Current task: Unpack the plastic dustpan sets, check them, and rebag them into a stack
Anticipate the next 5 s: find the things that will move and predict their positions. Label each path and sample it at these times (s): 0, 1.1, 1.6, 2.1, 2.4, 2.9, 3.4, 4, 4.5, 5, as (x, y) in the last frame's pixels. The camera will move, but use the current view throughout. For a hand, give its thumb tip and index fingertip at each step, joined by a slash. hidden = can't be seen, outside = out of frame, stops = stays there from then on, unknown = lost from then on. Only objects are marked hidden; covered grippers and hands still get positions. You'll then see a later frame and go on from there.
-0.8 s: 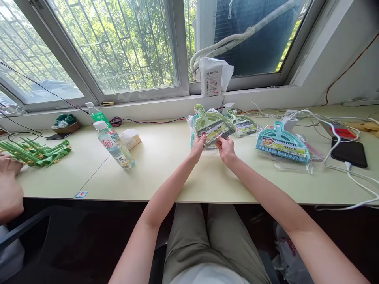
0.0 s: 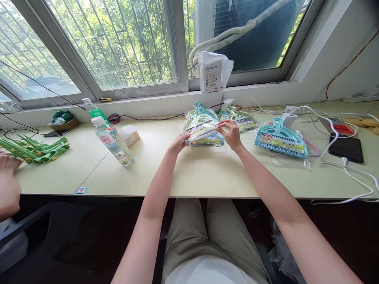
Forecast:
bagged green dustpan set: (203, 130) (207, 124) (209, 120) (212, 149) (209, 135) (207, 118) (202, 122) (202, 121) (202, 120) hidden
stack of bagged teal dustpan sets: (208, 140) (208, 140) (208, 140) (208, 140) (208, 140) (198, 108) stops
green dustpan: (241, 121) (241, 121) (241, 121) (241, 121) (241, 121) (241, 121) (241, 121) (239, 118) (224, 106) (209, 116)
green brush with grey bristles: (242, 121) (242, 121) (242, 121) (242, 121) (242, 121) (242, 121) (242, 121) (240, 119) (225, 108) (211, 117)
clear plastic bag: (243, 123) (243, 123) (243, 123) (243, 123) (243, 123) (243, 123) (243, 123) (241, 120) (226, 109) (209, 121)
colourful paper label: (245, 125) (245, 125) (245, 125) (245, 125) (245, 125) (245, 125) (245, 125) (245, 123) (231, 112) (214, 125)
left hand: (193, 135)/(194, 134) (203, 138)/(200, 130) (199, 127)/(195, 122) unknown
right hand: (217, 128)/(216, 130) (219, 127)/(223, 122) (221, 126)/(227, 123) (224, 153)/(229, 147) (221, 142)/(225, 137) (218, 125)/(219, 119) (215, 125)/(218, 120) (230, 130)/(231, 128) (222, 123)/(220, 122) (205, 135)/(204, 134)

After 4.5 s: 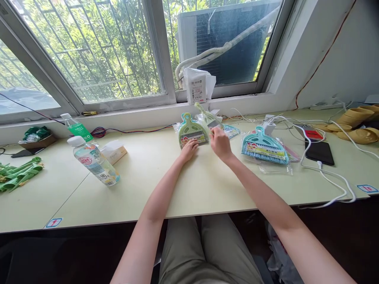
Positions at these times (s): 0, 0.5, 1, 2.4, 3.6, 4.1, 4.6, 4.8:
bagged green dustpan set: (191, 133) hidden hidden (193, 141) stops
green dustpan: (210, 121) (196, 131) (196, 136) (200, 136) (198, 150) (196, 151) (185, 145) (171, 160)
green brush with grey bristles: (211, 122) (198, 132) (198, 136) (202, 136) (199, 152) (197, 154) (221, 143) (212, 158)
clear plastic bag: (212, 123) (198, 136) (195, 141) (144, 154) (137, 162) stops
colourful paper label: (217, 126) (203, 140) (201, 144) (207, 143) (230, 143) (231, 149) stops
left hand: (197, 144)/(201, 144) (188, 135)/(187, 133) (184, 138)/(188, 136) (133, 151)/(118, 151) (188, 139)/(192, 141) (191, 140)/(194, 141) (173, 137)/(176, 139) (166, 145)/(167, 148)
right hand: (210, 136)/(208, 134) (194, 148)/(193, 147) (202, 141)/(206, 140) (206, 139)/(210, 137) (234, 141)/(236, 135) (201, 142)/(203, 143) (214, 131)/(210, 139) (213, 141)/(213, 149)

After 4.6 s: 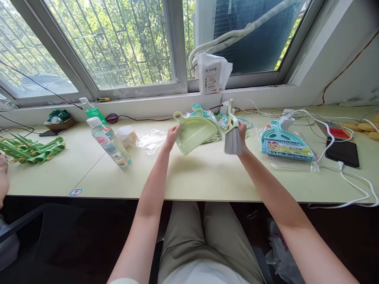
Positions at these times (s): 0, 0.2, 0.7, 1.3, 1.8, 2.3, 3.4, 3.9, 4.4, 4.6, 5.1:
green dustpan: (194, 133) (179, 147) (178, 151) (189, 144) (208, 146) (209, 149) (200, 131) (205, 128) (206, 126) (208, 127) (212, 127)
green brush with grey bristles: (232, 133) (220, 148) (223, 149) (208, 143) (209, 146) (209, 150) (202, 132) (205, 130) (206, 127) (209, 127) (213, 128)
clear plastic bag: (151, 141) (151, 141) (151, 141) (151, 141) (151, 141) (151, 141) (151, 141) (151, 141) (151, 141) (151, 141) (159, 136)
colourful paper label: (246, 134) (246, 134) (246, 134) (246, 134) (246, 134) (246, 134) (243, 119) (213, 131) (209, 133) (212, 132) (217, 131)
left hand: (183, 125)/(185, 128) (175, 133)/(176, 137) (174, 141)/(171, 142) (190, 129)/(191, 130) (206, 137)/(207, 134) (208, 139)/(205, 139) (195, 130)/(192, 128) (204, 136)/(197, 127) (203, 133)/(199, 124) (188, 131)/(186, 128) (166, 140)/(171, 142)
right hand: (225, 121)/(220, 129) (223, 132)/(222, 140) (222, 141)/(223, 140) (212, 132)/(213, 129) (207, 133)/(210, 126) (205, 139)/(208, 136) (247, 119)/(239, 115) (205, 135)/(207, 124) (209, 130)/(209, 132) (212, 131)/(213, 132) (217, 132)/(219, 132)

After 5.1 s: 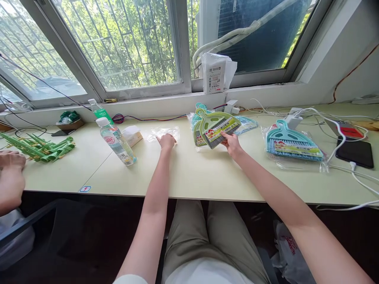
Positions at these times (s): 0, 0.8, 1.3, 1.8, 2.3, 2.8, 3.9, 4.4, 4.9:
green dustpan: (216, 126) (211, 126) (207, 132) (211, 127) (219, 124) (220, 124) (203, 125) (204, 130) (209, 125)
green brush with grey bristles: (217, 127) (212, 127) (208, 133) (212, 128) (220, 125) (221, 124) (204, 126) (205, 130) (209, 127)
clear plastic bag: (164, 135) (168, 116) (183, 115) (198, 109) (218, 118) (219, 123) (203, 125) (204, 130) (209, 127)
colourful paper label: (221, 130) (217, 130) (212, 135) (216, 130) (224, 128) (224, 128) (206, 130) (206, 134) (210, 131)
left hand: (170, 139)/(175, 141) (166, 126)/(167, 126) (184, 127)/(187, 125) (188, 121)/(183, 117) (208, 129)/(210, 129) (215, 135)/(216, 132) (191, 133)/(193, 130) (193, 134)/(197, 133) (200, 134)/(202, 131)
right hand: (220, 132)/(223, 131) (215, 130)/(217, 130) (210, 135)/(213, 135) (213, 132)/(216, 132) (220, 129)/(224, 131) (220, 129)/(225, 132) (222, 132)/(216, 126) (221, 129)/(219, 131) (222, 128)/(222, 121)

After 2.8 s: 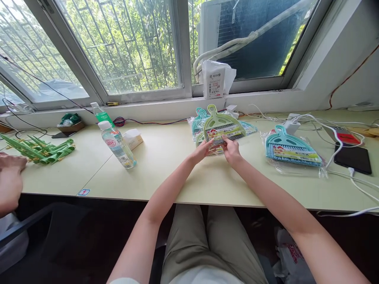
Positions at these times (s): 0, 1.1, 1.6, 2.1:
green dustpan: (220, 129) (204, 130) (205, 134) (209, 130)
green brush with grey bristles: (221, 129) (205, 131) (205, 135) (209, 131)
clear plastic bag: (220, 129) (203, 130) (204, 135) (209, 132)
colourful paper label: (224, 133) (206, 135) (206, 139) (211, 136)
left hand: (215, 140)/(216, 137) (192, 137)/(194, 134) (193, 139)/(197, 138) (201, 138)/(202, 135)
right hand: (220, 134)/(225, 137) (222, 137)/(217, 130) (221, 134)/(219, 136) (222, 133)/(222, 126)

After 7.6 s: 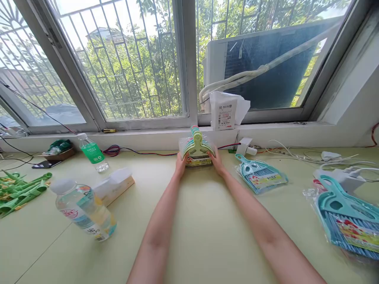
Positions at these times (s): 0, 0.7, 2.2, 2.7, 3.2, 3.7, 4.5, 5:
green brush with grey bristles: (198, 155) (200, 158) (203, 160) stops
colourful paper label: (199, 161) (203, 165) (204, 176) (204, 176) (204, 176) (204, 176) (204, 176) hidden
teal dustpan and brush set: (261, 174) (261, 174) (263, 170) (230, 185) (214, 190) (225, 191) (230, 195) (227, 189)
clear plastic bag: (263, 177) (263, 177) (267, 173) (234, 189) (218, 197) (229, 202) (156, 181) (153, 191)
colourful paper label: (266, 180) (266, 180) (270, 176) (240, 193) (223, 196) (236, 199) (241, 197) (244, 195)
left hand: (188, 152)/(185, 149) (190, 158)/(179, 150) (192, 154)/(179, 150) (224, 190)/(219, 181) (199, 196)/(197, 188) (209, 199)/(210, 190) (140, 188)/(125, 182) (215, 196)/(214, 193)
right hand: (208, 150)/(212, 143) (229, 164)/(234, 154) (249, 176)/(245, 174) (218, 205)/(218, 200) (244, 193)/(235, 200) (244, 202)/(251, 198) (248, 205)/(249, 202) (248, 204)/(247, 201)

